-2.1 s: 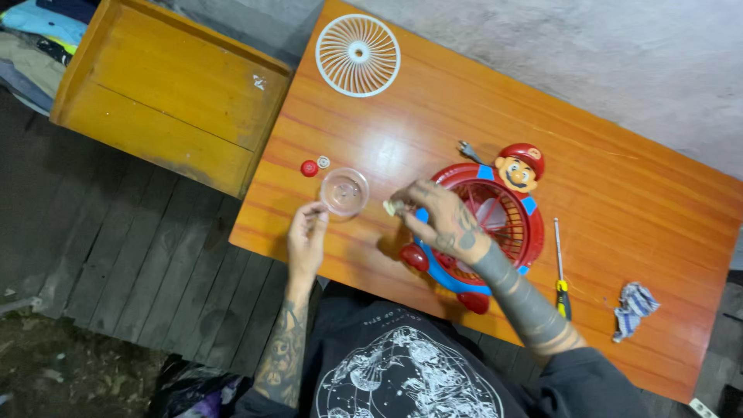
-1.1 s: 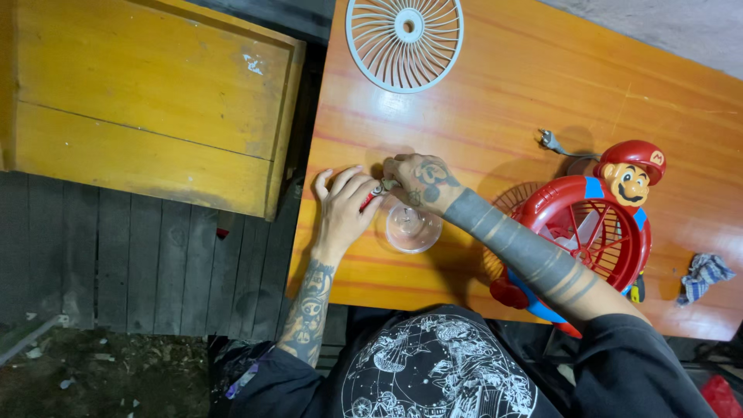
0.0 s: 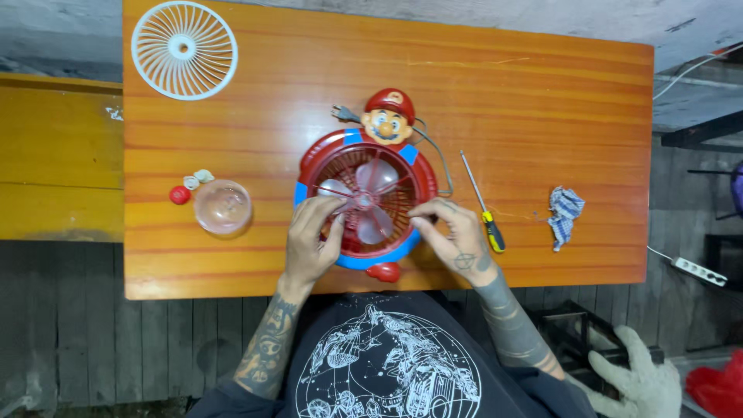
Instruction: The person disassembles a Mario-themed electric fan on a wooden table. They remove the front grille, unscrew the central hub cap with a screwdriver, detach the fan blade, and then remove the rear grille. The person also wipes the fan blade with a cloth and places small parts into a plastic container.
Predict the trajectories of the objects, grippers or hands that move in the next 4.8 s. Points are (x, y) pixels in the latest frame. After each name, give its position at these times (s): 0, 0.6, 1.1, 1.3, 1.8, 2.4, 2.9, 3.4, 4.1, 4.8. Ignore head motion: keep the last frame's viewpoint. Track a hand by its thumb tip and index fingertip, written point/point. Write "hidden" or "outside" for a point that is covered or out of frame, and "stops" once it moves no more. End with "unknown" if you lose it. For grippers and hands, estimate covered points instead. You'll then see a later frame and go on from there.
red Mario electric fan: (366, 200) (347, 200) (361, 197) (371, 197) (430, 191) (450, 185) (393, 190) (355, 189) (381, 174) (352, 158)
yellow and black screwdriver: (485, 214) (485, 214) (485, 214) (485, 214) (485, 214) (485, 214) (485, 214) (485, 214) (485, 214) (463, 199)
left hand: (341, 217)/(341, 203) (315, 213)/(271, 196) (319, 225)/(285, 201) (334, 229)/(299, 205) (390, 225)/(371, 196) (409, 212)/(406, 187) (332, 202)/(333, 171) (305, 178)/(303, 162) (321, 160)/(315, 143) (375, 248)/(369, 238)
right hand: (415, 222)/(412, 214) (403, 215)/(408, 183) (403, 210)/(397, 188) (415, 209)/(407, 191) (468, 201)/(476, 178) (456, 206)/(489, 177) (355, 225)/(374, 196) (344, 239)/(367, 200) (389, 233)/(413, 196) (471, 218)/(478, 209)

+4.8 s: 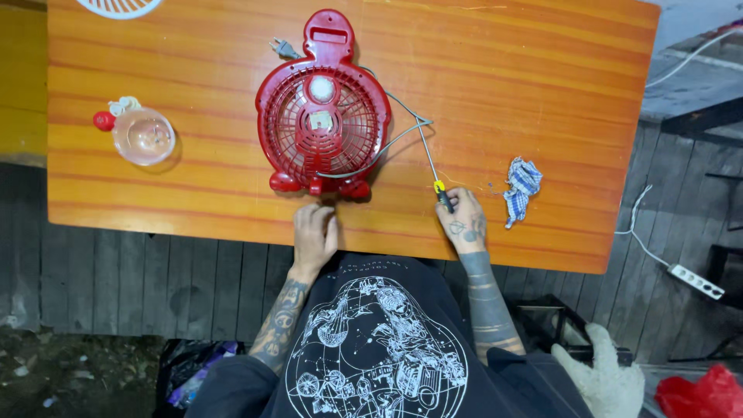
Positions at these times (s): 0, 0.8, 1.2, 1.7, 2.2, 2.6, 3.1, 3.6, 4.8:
yellow and black screwdriver: (438, 182) (398, 186) (375, 182) (360, 182) (356, 186) (331, 205) (332, 203) (341, 190) (344, 202)
left hand: (332, 219)/(326, 208) (338, 207)/(328, 196) (341, 200)/(336, 189) (341, 198)/(337, 187) (343, 198)/(339, 185) (343, 197)/(341, 181) (342, 195)/(341, 179) (338, 206)/(328, 179) (356, 194)/(350, 177)
right hand: (442, 204)/(452, 195) (421, 199)/(441, 168) (393, 200)/(408, 170) (381, 197)/(391, 165) (371, 194)/(379, 164) (341, 210)/(337, 180) (348, 196)/(334, 176) (355, 191)/(342, 163) (352, 208)/(342, 184)

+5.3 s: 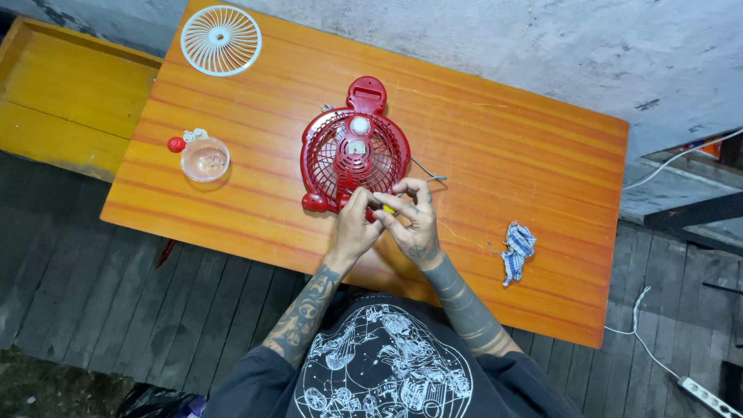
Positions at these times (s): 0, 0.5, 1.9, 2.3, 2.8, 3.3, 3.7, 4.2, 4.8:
right hand: (381, 212)/(380, 191) (385, 208)/(384, 185) (395, 210)/(386, 191) (395, 207)/(387, 191) (396, 207)/(385, 192) (390, 208)/(384, 186) (389, 207)/(384, 184) (394, 211)/(385, 190) (378, 212)/(378, 190)

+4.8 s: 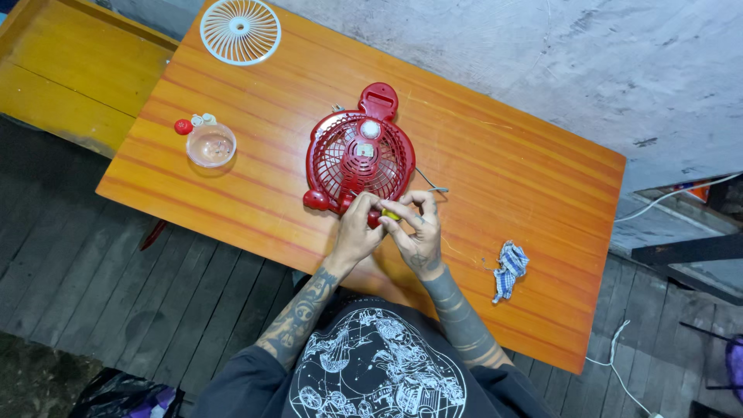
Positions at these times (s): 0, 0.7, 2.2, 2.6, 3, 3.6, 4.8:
right hand: (384, 218)/(386, 196) (393, 220)/(389, 198) (391, 222)/(393, 201) (390, 224)/(391, 203) (392, 221)/(392, 201) (391, 230)/(391, 208) (398, 227)/(396, 204)

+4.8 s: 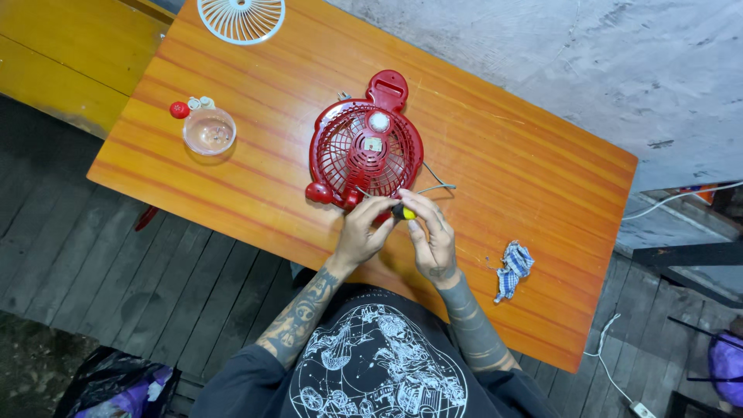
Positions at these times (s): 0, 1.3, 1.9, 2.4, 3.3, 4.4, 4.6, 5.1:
yellow and black screwdriver: (403, 211) (401, 210) (396, 211) (417, 215) (388, 198) (321, 180) (331, 183) (343, 195)
left hand: (395, 219)/(393, 202) (388, 217)/(387, 205) (384, 221)/(378, 213) (371, 237)/(368, 228) (317, 214)/(309, 193) (325, 208)/(321, 189) (323, 207)/(323, 188) (328, 208)/(339, 189)
right hand: (408, 224)/(407, 201) (400, 223)/(408, 197) (388, 222)/(402, 200) (417, 229)/(429, 198) (398, 214)/(430, 191) (315, 192)/(327, 169) (328, 190)/(341, 171) (341, 198)/(340, 177)

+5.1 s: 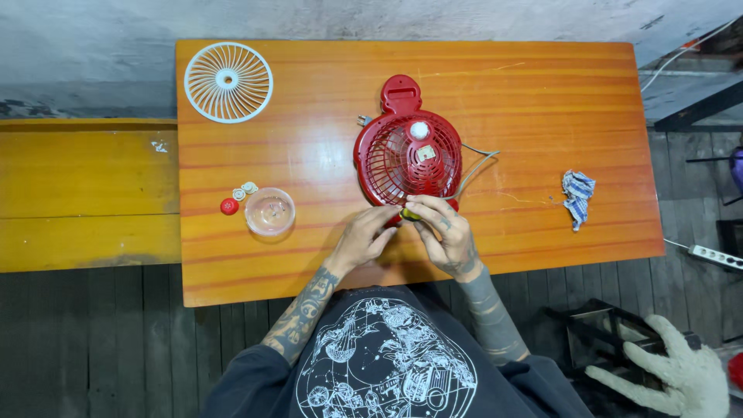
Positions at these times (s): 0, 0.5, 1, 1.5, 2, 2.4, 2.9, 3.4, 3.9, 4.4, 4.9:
left hand: (392, 230)/(395, 209) (402, 223)/(403, 213) (405, 220)/(402, 210) (405, 224)/(399, 212) (412, 225)/(401, 211) (415, 225)/(405, 211) (409, 222)/(400, 209) (407, 213)/(401, 196) stops
right hand: (415, 222)/(410, 205) (416, 229)/(419, 212) (417, 225)/(417, 207) (408, 232)/(413, 211) (408, 233)/(411, 216) (414, 232)/(413, 215) (404, 227)/(405, 208) (410, 209)/(408, 188) (413, 207)/(405, 189) (411, 219)/(405, 199) (401, 222)/(397, 202)

